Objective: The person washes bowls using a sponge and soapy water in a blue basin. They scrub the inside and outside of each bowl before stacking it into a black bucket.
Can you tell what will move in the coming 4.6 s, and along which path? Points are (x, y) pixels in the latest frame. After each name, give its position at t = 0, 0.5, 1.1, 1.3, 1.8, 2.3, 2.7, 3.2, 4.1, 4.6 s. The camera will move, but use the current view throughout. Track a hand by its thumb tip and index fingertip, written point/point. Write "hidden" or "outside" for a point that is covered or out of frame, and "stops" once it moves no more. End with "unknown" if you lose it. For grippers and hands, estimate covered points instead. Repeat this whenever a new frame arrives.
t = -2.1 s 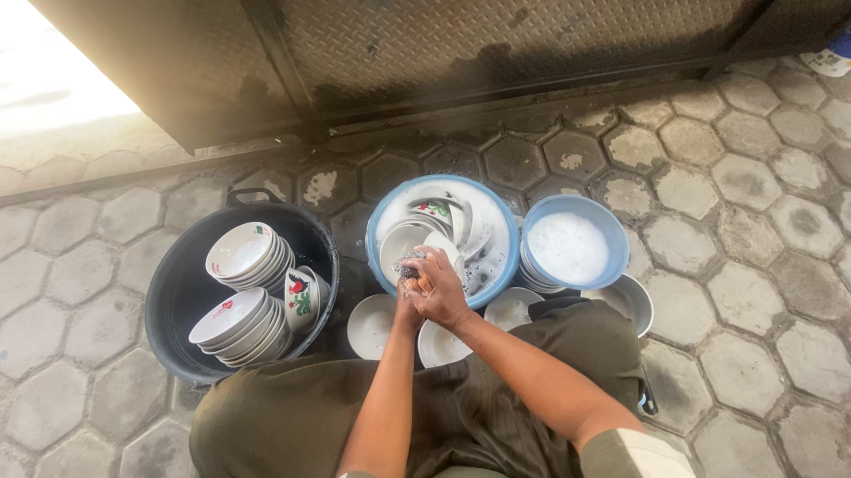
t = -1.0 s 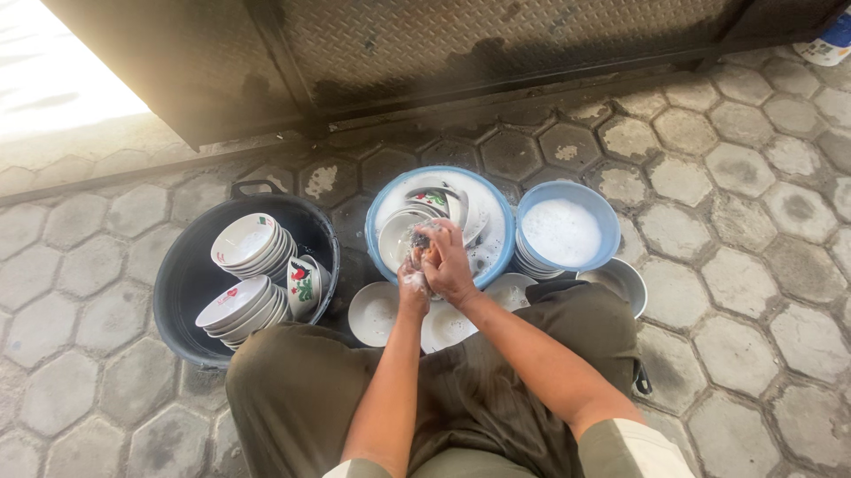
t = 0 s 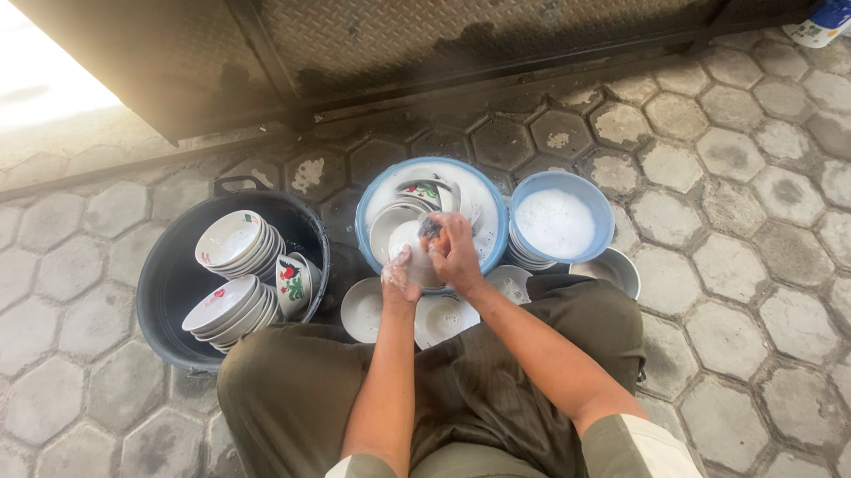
white bowl with rooster pattern: (416, 252) (428, 247) (414, 235) (414, 238) (434, 237) (437, 255) (449, 254) (448, 253) (433, 246) (440, 243)
orange sponge with steel wool: (433, 234) (407, 253) (411, 261) (451, 228) (481, 208) (451, 216) (473, 209) (470, 214) (427, 243) (428, 240)
left hand: (406, 248)/(406, 238) (405, 249)/(413, 238) (392, 248)/(407, 240) (398, 251)/(403, 242) (415, 255)/(422, 239) (436, 266)/(435, 254) (449, 270)/(437, 253) (451, 272)/(447, 259) (440, 263)/(437, 251) (437, 251)/(435, 250)
right hand: (439, 248)/(436, 218) (418, 268)/(407, 239) (415, 272)/(411, 241) (439, 236)/(458, 212) (485, 212)/(487, 190) (449, 231)/(451, 200) (466, 223)/(473, 195) (460, 226)/(468, 201) (429, 253)/(431, 228) (430, 252)/(429, 227)

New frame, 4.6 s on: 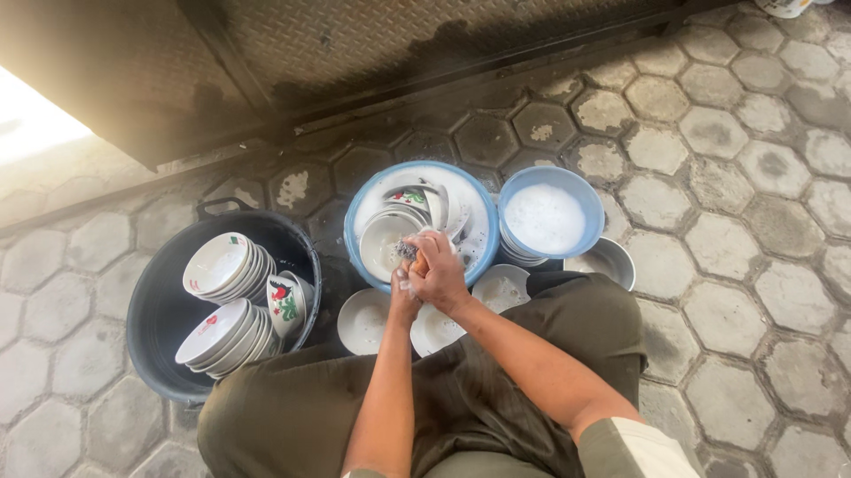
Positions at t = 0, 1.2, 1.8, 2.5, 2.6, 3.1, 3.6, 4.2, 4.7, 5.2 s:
white bowl with rooster pattern: (428, 255) (432, 258) (428, 259) (411, 253) (404, 256) (404, 255) (405, 262) (419, 259) (440, 257) (442, 255)
orange sponge with steel wool: (412, 256) (446, 228) (461, 219) (441, 236) (431, 246) (434, 241) (430, 243) (437, 229) (449, 212) (447, 214)
left hand: (425, 263)/(424, 262) (440, 268)/(436, 260) (421, 261)/(417, 251) (409, 260)/(402, 251) (401, 257)/(396, 246) (400, 259)/(395, 248) (398, 266)/(396, 258) (425, 273)/(418, 260) (446, 279)/(439, 262) (446, 276)/(439, 261)
right hand: (416, 268)/(412, 243) (441, 235)/(450, 210) (458, 231)/(467, 204) (439, 248)/(444, 222) (432, 256)/(437, 228) (434, 253)/(440, 226) (427, 255)/(433, 227) (435, 242)/(437, 217) (446, 225)/(449, 198) (449, 223)/(446, 203)

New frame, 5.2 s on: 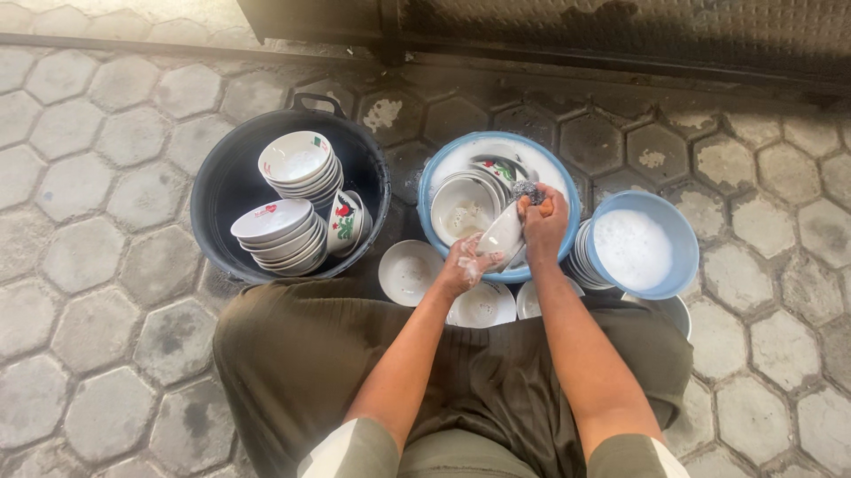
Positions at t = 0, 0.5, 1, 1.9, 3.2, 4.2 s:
white bowl with rooster pattern: (504, 235) (496, 233) (487, 229) (450, 213) (489, 241) (506, 231)
orange sponge with steel wool: (532, 198) (530, 201) (537, 200) (485, 238) (515, 209) (533, 217)
left hand: (499, 257)/(498, 240) (493, 248)/(492, 232) (469, 233)/(470, 217) (418, 215)/(432, 206) (491, 255)/(492, 236) (461, 220)/(477, 223)
right hand: (529, 208)/(535, 187) (512, 201)/(527, 190) (521, 198)/(540, 186) (478, 243)/(488, 221) (509, 216)/(519, 191) (518, 210)/(517, 205)

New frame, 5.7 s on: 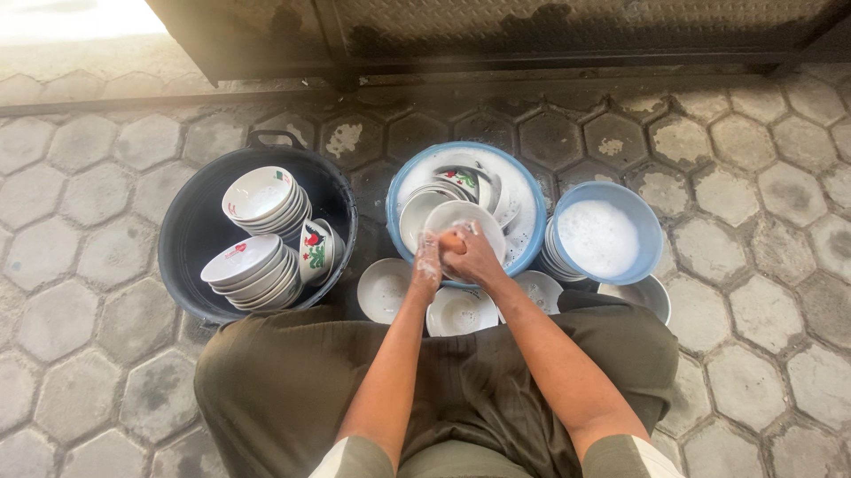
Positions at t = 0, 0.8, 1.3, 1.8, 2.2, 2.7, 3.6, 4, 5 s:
white bowl with rooster pattern: (465, 235) (423, 227) (446, 243) (464, 253) (467, 249) (462, 252) (471, 240) (469, 239) (456, 240)
orange sponge with steel wool: (453, 240) (496, 238) (494, 240) (506, 236) (516, 227) (523, 234) stops
left hand: (435, 234)/(430, 225) (408, 223)/(391, 210) (436, 230)/(415, 222) (456, 240)/(438, 233) (453, 234)/(440, 235) (435, 229)/(443, 239) (435, 245)/(445, 250) (429, 234)/(440, 236) (431, 225)/(437, 231)
right hand: (446, 252)/(448, 225) (495, 245)/(501, 224) (488, 249)/(504, 226) (506, 234)/(519, 224) (509, 240)/(518, 212) (482, 257)/(493, 265) (495, 241)/(487, 206) (493, 244)/(483, 208) (476, 253)/(482, 232)

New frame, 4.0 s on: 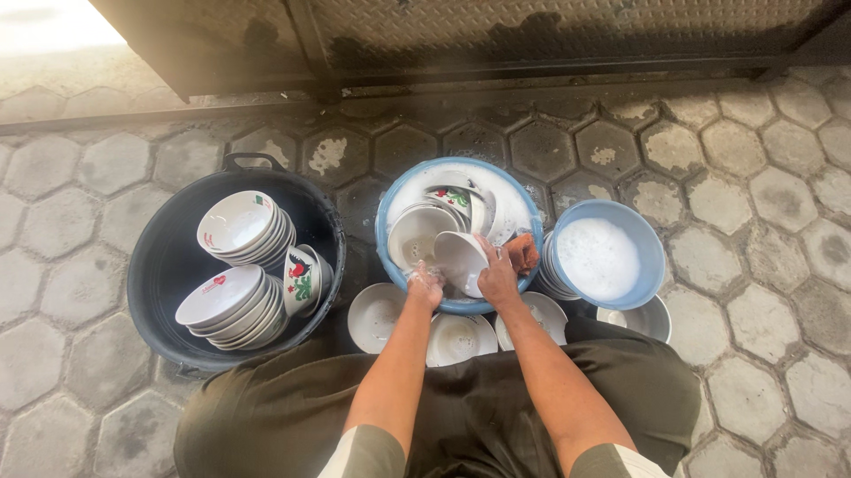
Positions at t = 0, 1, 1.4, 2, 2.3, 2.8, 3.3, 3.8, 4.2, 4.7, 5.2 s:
white bowl with rooster pattern: (463, 263) (449, 262) (446, 253) (440, 183) (459, 185) (460, 251) (450, 267) (465, 228) (473, 218) (487, 210) (476, 243)
left hand: (420, 257)/(432, 258) (422, 248)/(429, 253) (438, 289)/(433, 275) (444, 208)/(408, 178) (451, 210)/(428, 178) (436, 259)/(438, 258) (437, 260)/(422, 275) (424, 236)/(432, 242) (439, 206)/(452, 204) (501, 216)/(495, 180) (485, 236)/(477, 211)
right hand: (489, 269)/(477, 234) (471, 277)/(475, 253) (464, 267)/(463, 258) (462, 189)/(450, 189) (466, 203)/(454, 203) (485, 250)/(482, 226) (473, 273)/(474, 246) (495, 235)/(501, 209) (490, 233)/(496, 234) (491, 210)/(480, 206) (472, 237)/(488, 235)

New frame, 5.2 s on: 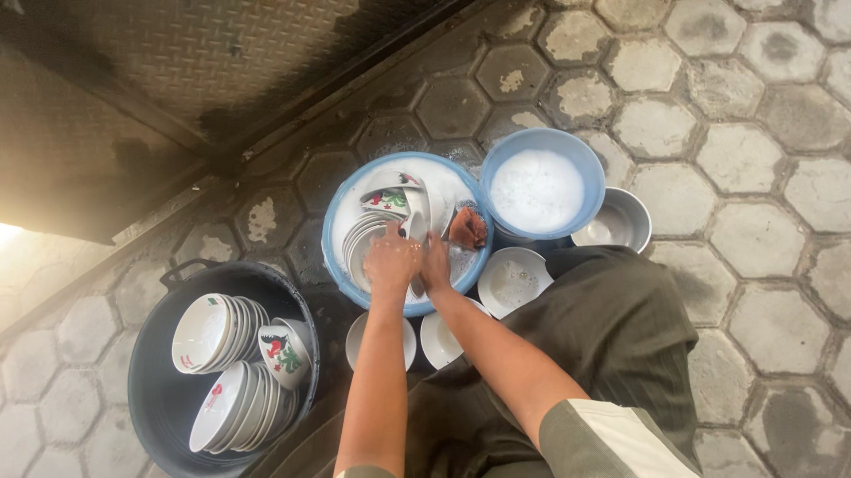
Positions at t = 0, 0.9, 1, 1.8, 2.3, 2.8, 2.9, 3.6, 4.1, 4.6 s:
white bowl with rooster pattern: (414, 248) (412, 284) (409, 277) (410, 200) (404, 230) (390, 242) (398, 258) (398, 279) (394, 274) (376, 281)
left hand: (410, 242)/(394, 222) (387, 270)/(385, 277) (385, 270)/(387, 272) (391, 222)/(405, 219) (378, 231)/(371, 218) (372, 242)/(372, 243) (384, 252)/(383, 254) (390, 288)/(390, 286) (374, 278)/(386, 280) (354, 271)/(367, 259)
right hand: (409, 243)/(428, 230) (432, 268)/(433, 269) (428, 269)/(427, 269) (437, 211)/(437, 181) (425, 226)/(426, 219) (422, 235)/(421, 237) (435, 259)/(428, 259) (416, 316)/(397, 298) (414, 294)/(402, 290) (404, 283)/(390, 279)

